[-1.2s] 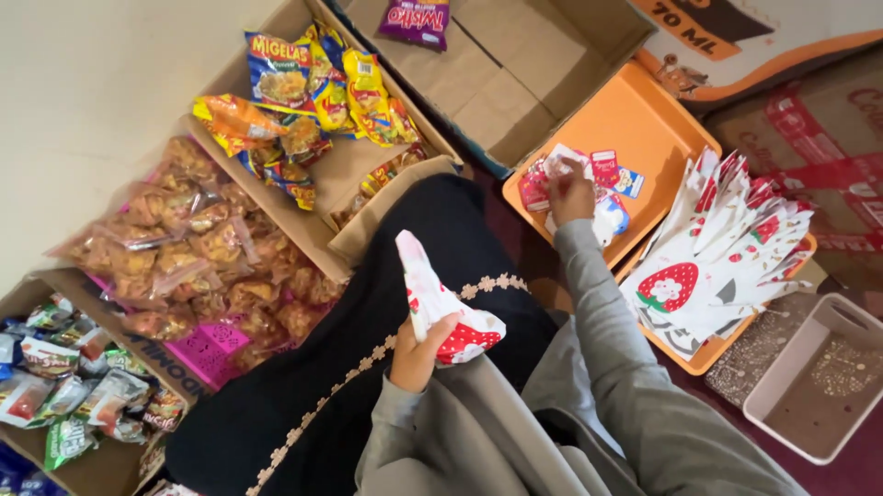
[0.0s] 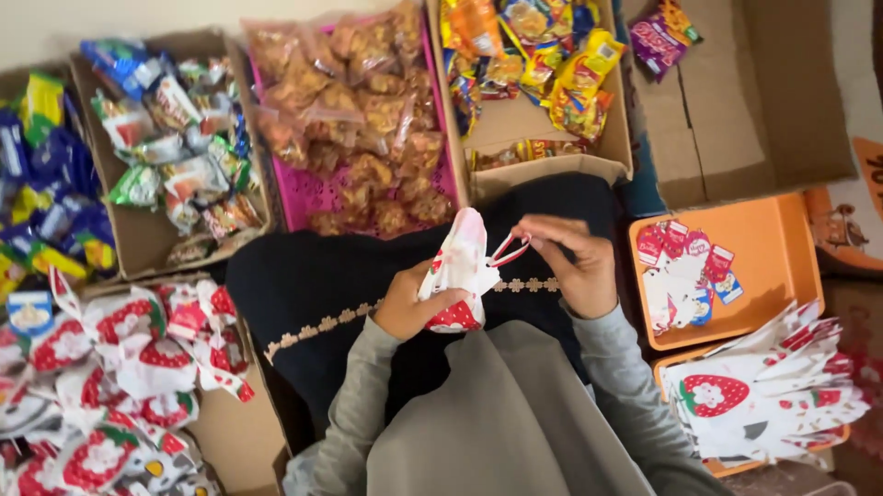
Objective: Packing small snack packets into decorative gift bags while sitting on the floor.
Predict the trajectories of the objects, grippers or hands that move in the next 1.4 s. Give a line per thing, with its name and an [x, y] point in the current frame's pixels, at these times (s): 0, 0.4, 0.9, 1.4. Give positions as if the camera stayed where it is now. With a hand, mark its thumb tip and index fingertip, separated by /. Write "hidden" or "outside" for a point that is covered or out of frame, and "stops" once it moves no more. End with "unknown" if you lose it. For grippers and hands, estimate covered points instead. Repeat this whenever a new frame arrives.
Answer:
white strawberry-print gift bag: [457, 285] [425, 283] [424, 257] [432, 263]
small red and white gift tag: [509, 249] [489, 264] [469, 242] [451, 238]
left hand: [468, 300]/[458, 286] [435, 296]/[430, 292] [427, 256]/[424, 250] [433, 257]/[431, 264]
right hand: [527, 246]/[521, 224] [513, 257]/[517, 260] [480, 241]/[459, 225] [449, 252]/[436, 220]

